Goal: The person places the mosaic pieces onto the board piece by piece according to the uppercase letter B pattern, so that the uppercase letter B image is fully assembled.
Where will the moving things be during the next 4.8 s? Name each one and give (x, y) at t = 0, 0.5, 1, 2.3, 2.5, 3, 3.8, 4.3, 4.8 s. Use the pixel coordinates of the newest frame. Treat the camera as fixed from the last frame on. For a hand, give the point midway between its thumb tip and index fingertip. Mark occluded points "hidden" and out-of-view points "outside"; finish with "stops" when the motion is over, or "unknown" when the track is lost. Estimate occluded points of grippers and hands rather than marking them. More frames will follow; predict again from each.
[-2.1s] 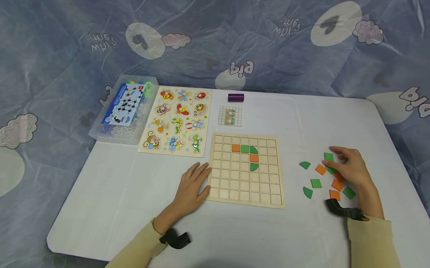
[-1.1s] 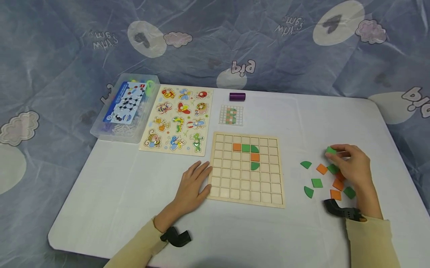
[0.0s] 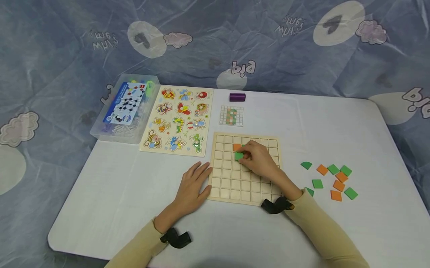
right hand: (243, 157) (241, 159) (243, 156) (339, 160) (338, 162) (331, 165) (327, 169) (328, 170) (330, 166)

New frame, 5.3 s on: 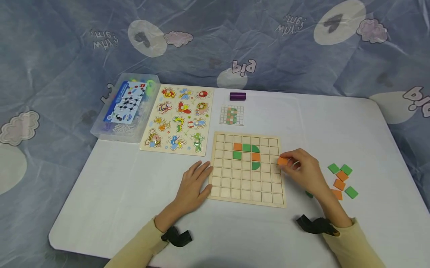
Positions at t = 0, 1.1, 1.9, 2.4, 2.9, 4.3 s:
orange square tile: (283, 161) (239, 165) stops
right hand: (286, 162) (241, 166) (241, 164) (268, 163) (324, 160) (339, 168)

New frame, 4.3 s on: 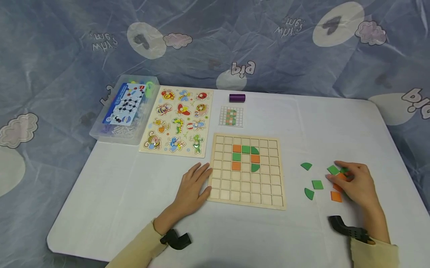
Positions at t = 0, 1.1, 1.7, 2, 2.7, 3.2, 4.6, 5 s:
green square tile: (333, 170) (334, 166) (263, 165) (248, 166) stops
right hand: (339, 170) (340, 166) (268, 167) (253, 168) (249, 169) (268, 169) (329, 182) (326, 183)

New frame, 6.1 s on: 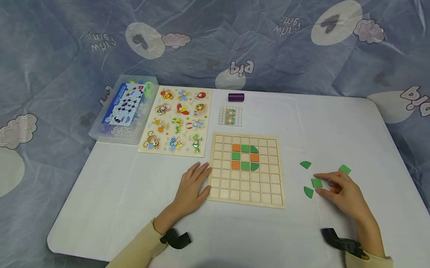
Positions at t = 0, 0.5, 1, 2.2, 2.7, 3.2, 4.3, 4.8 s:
green square tile: (316, 183) (317, 183) (303, 175) (236, 174) stops
right hand: (322, 184) (323, 185) (308, 177) (241, 176) (245, 176) (277, 172) (349, 182) (346, 183)

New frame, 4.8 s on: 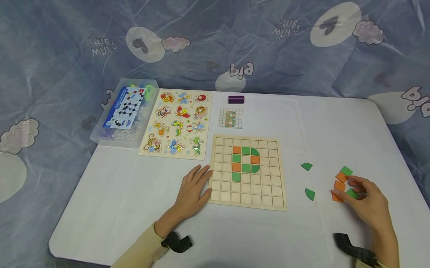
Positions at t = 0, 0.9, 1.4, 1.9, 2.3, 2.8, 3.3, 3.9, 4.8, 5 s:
orange square tile: (339, 186) (339, 185) (340, 185) (336, 185) (334, 184) (327, 182) (327, 183) (318, 175) (249, 177) (247, 178)
right hand: (348, 184) (347, 184) (346, 186) (346, 186) (345, 184) (337, 181) (336, 184) (323, 178) (253, 179) (252, 179)

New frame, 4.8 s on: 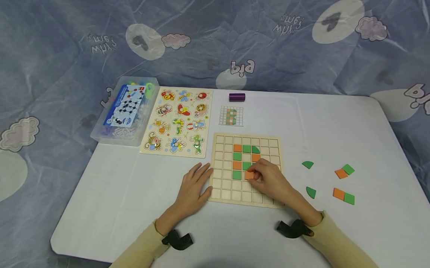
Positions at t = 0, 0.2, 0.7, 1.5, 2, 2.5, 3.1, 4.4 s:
right hand: (254, 177) (252, 177) (251, 178) (301, 159) (323, 156) (313, 161) (312, 163) (318, 163)

